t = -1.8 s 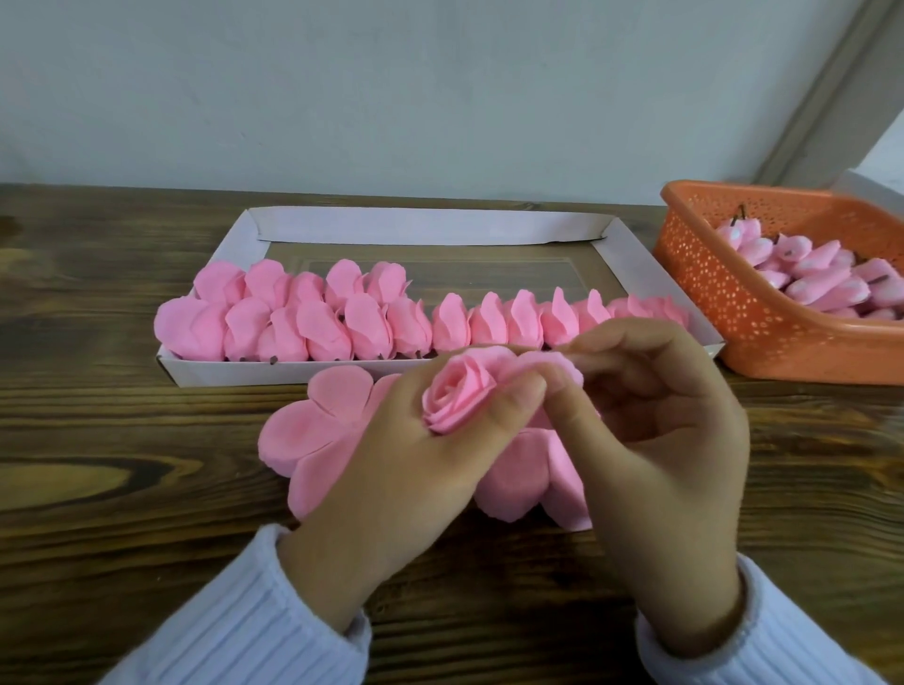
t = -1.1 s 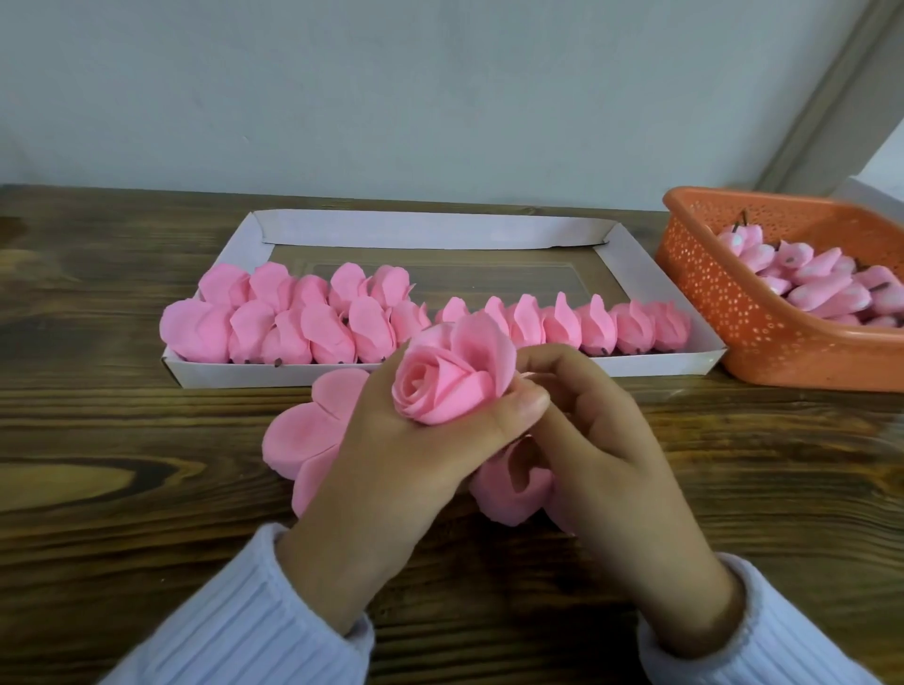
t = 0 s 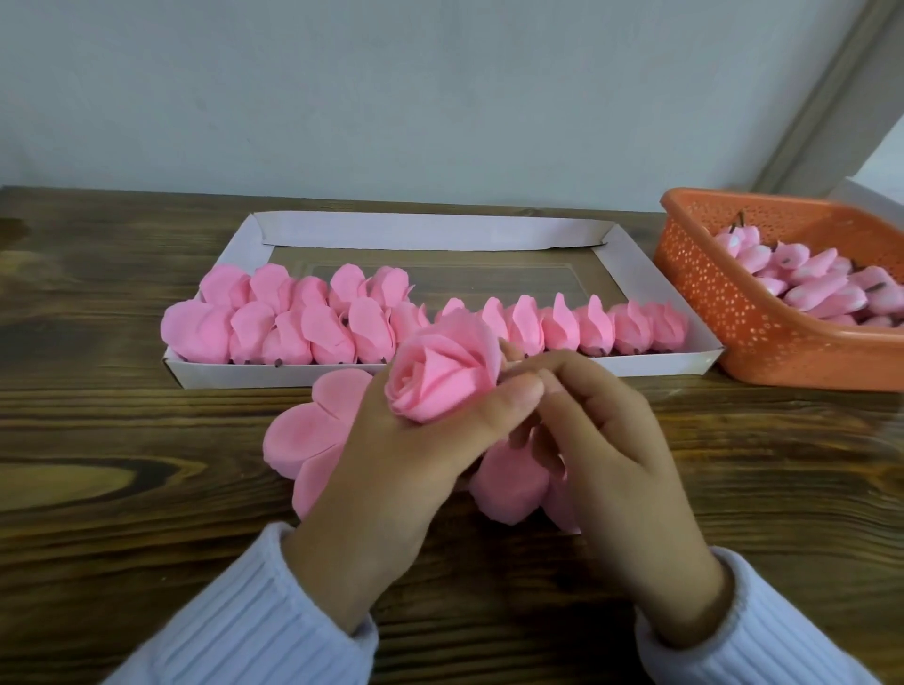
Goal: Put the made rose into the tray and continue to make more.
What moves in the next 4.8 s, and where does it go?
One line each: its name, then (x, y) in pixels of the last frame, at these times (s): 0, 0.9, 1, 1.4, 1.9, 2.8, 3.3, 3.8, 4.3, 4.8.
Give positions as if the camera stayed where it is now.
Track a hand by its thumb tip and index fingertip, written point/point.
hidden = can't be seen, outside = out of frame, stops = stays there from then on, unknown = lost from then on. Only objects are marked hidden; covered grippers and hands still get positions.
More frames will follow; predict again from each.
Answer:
pink foam rose: (444, 370) (477, 378) (472, 378) (429, 378) (412, 384) (433, 392) (442, 399) (434, 397) (446, 408) (445, 412)
left hand: (536, 399)/(538, 373) (510, 364)/(539, 354) (598, 448)/(574, 364) (527, 395)/(537, 393) (462, 311)/(478, 373) (517, 376)/(548, 392) (528, 383)/(551, 404) (506, 360)/(521, 422) (516, 367)/(567, 394) (505, 356)/(561, 389)
right hand: (528, 379)/(498, 404) (471, 417)/(458, 394) (494, 398)/(460, 414) (493, 402)/(438, 408) (463, 439)/(447, 389) (476, 417)/(433, 384) (490, 405)/(450, 454) (465, 425)/(440, 417) (478, 407)/(434, 421) (480, 416)/(424, 416)

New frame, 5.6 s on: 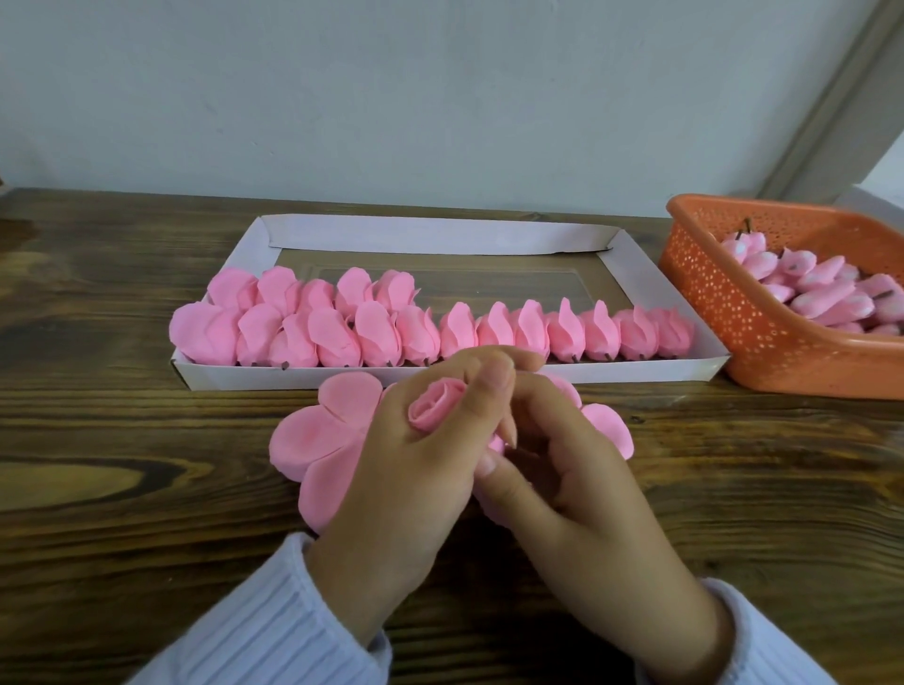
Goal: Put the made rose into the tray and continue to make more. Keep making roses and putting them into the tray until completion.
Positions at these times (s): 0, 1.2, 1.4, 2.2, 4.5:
pink foam rose: (446, 411) (438, 346) (461, 197) (416, 292) (426, 290)
pink five-petal foam sheet: (586, 421) (586, 421) (586, 421) (586, 421) (533, 429)
left hand: (504, 368)/(512, 445) (384, 325)/(440, 293) (328, 320)/(384, 307) (346, 335)/(395, 336) (487, 361)/(486, 389)
right hand: (458, 440)/(446, 399) (438, 381)/(434, 376) (480, 215)/(479, 226) (423, 281)/(424, 289) (808, 188)/(761, 230)

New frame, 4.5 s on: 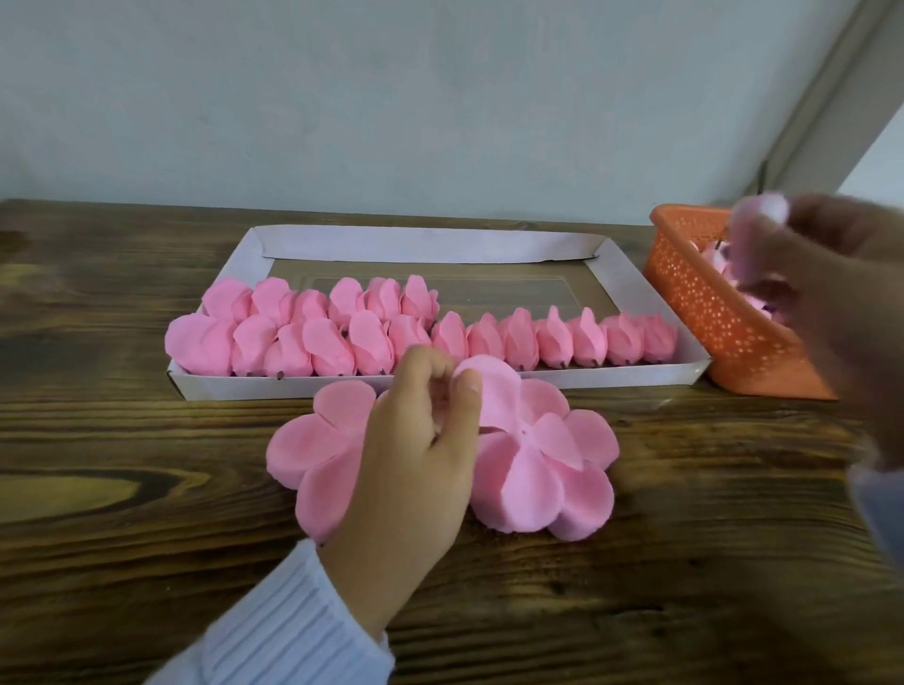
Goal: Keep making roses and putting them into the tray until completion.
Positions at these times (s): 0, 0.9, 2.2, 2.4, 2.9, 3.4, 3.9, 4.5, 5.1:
pink five-petal foam sheet: (520, 435) (499, 398) (481, 393) (478, 393) (485, 399) (503, 423) (513, 416) (523, 415) (528, 445)
pink foam bud with wire stem: (756, 234) (542, 407) (557, 408) (547, 402) (533, 399) (518, 402) (494, 418) (471, 410) (484, 422)
left hand: (477, 370)/(476, 396) (512, 397)/(490, 416) unknown
right hand: (774, 204)/(734, 242) (530, 419)/(513, 389) (522, 412)/(547, 371) (513, 411)/(537, 380) (502, 413)/(517, 376) (501, 411)/(498, 381) (499, 422)/(496, 378) (521, 427)/(513, 370) (533, 394)/(537, 393)

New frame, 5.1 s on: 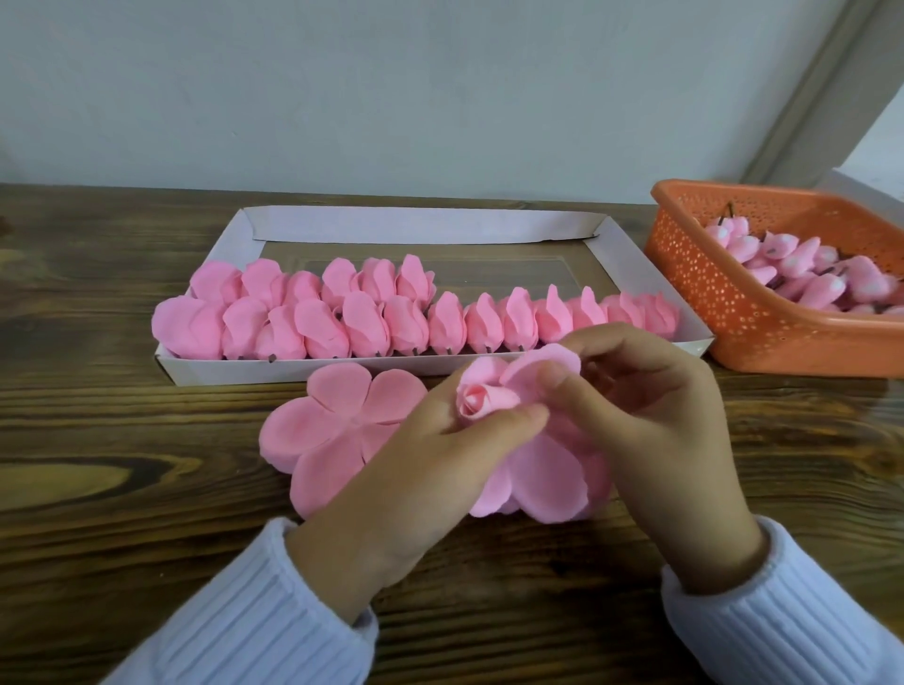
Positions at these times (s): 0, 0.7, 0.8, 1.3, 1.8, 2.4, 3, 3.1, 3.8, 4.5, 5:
pink five-petal foam sheet: (528, 424) (533, 438) (533, 434) (512, 421) (517, 422) (512, 417) (513, 416) (517, 412) (482, 387) (484, 400) (492, 411)
pink foam bud with wire stem: (483, 401) (494, 410) (483, 404) (469, 380) (491, 383) (440, 384) (453, 395) (464, 403) (432, 385) (471, 374) (468, 386)
left hand: (545, 410)/(578, 387) (570, 423)/(611, 387) (557, 400)/(594, 391) (520, 369)/(565, 371) (571, 412)/(610, 362) (504, 357)/(528, 330) (533, 367)/(557, 361) (544, 367)/(579, 414) (495, 347)/(536, 397) (570, 392)/(585, 380) (565, 431)/(582, 387)
right hand: (534, 372)/(538, 371) (557, 371)/(542, 371) (581, 357)/(558, 344) (494, 413)/(519, 336) (515, 406)/(516, 333) (527, 384)/(525, 323) (550, 370)/(556, 376) (556, 371)/(557, 378) (507, 408)/(520, 333) (487, 414)/(477, 368) (497, 432)/(455, 400)

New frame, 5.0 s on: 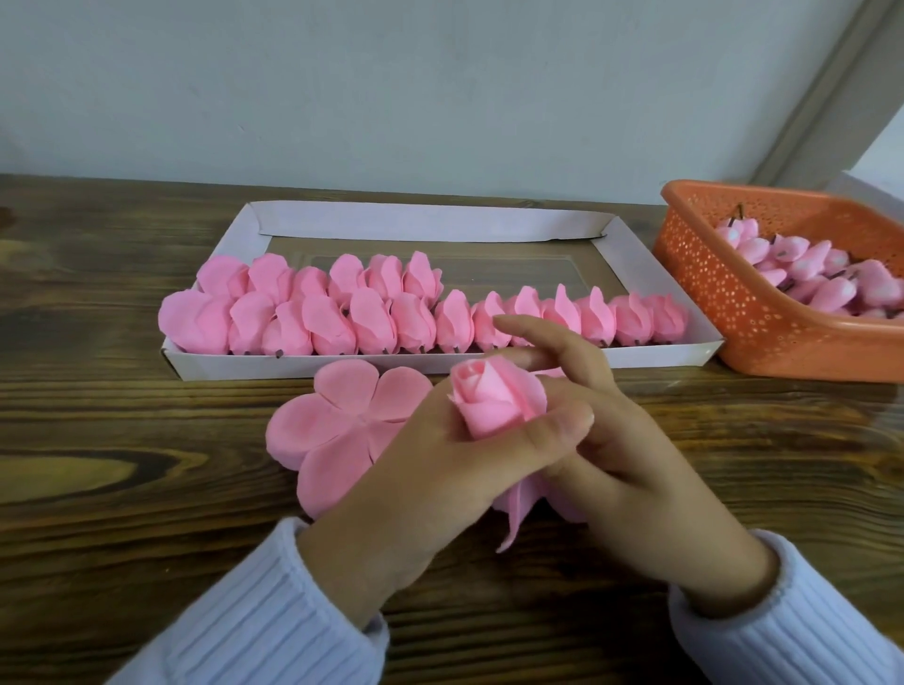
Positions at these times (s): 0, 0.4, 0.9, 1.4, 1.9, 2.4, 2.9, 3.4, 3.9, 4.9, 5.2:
pink five-petal foam sheet: (504, 410) (502, 415) (481, 389) (507, 398) (497, 392) (488, 394) (515, 400) (482, 376) (509, 400) (511, 402) (468, 385)
pink foam bud with wire stem: (480, 384) (483, 384) (430, 360) (472, 375) (455, 368) (455, 370) (481, 393) (438, 381) (488, 415) (484, 414) (447, 389)
left hand: (579, 431)/(595, 387) (563, 394)/(607, 392) (471, 312)/(531, 332) (551, 368)/(588, 366) (522, 353)/(537, 418) (556, 345)/(562, 401) (584, 428)/(616, 379) (533, 356)/(564, 352) (589, 398)/(594, 407) (601, 445)/(575, 431) (571, 409)/(541, 398)
right hand: (509, 431)/(466, 399) (498, 441)/(451, 411) (517, 391)/(513, 363) (559, 374)/(571, 383) (585, 374)/(574, 355) (501, 431)/(518, 380) (532, 405)/(495, 358) (517, 398)/(508, 361) (553, 379)/(606, 340) (587, 380)/(538, 334) (501, 449)/(472, 396)

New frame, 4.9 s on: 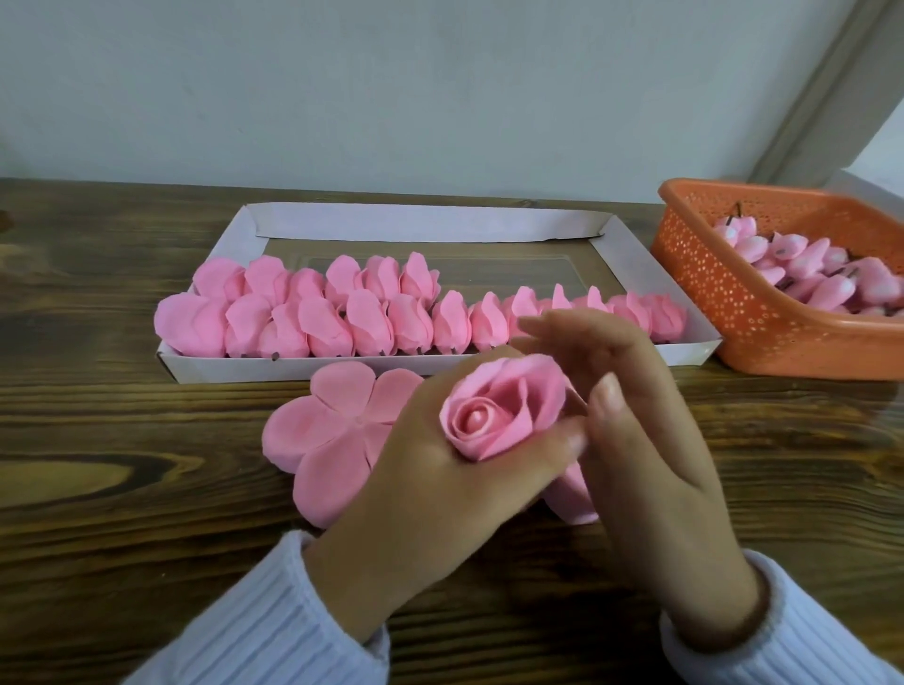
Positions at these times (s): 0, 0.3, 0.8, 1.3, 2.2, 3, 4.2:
pink five-petal foam sheet: (506, 404) (463, 388) (463, 402) (467, 414) (337, 351) (335, 364) (326, 359)
pink foam bud with wire stem: (479, 417) (442, 392) (446, 401) (447, 411) (315, 344) (313, 360) (301, 356)
pink five-petal foam sheet: (352, 422) (352, 422) (352, 422) (352, 422) (352, 422) (404, 444) (417, 387)
left hand: (597, 446)/(571, 432) (566, 411)/(536, 400) (577, 409)/(573, 397) (582, 419)/(579, 427) (368, 256)/(394, 352) (323, 279)/(376, 363) (313, 272)/(373, 350)
right hand: (582, 382)/(534, 335) (496, 451)/(468, 398) (501, 422)/(452, 423) (495, 427)/(445, 445) (508, 399)/(473, 395) (404, 379)/(406, 365) (445, 321)/(446, 337)

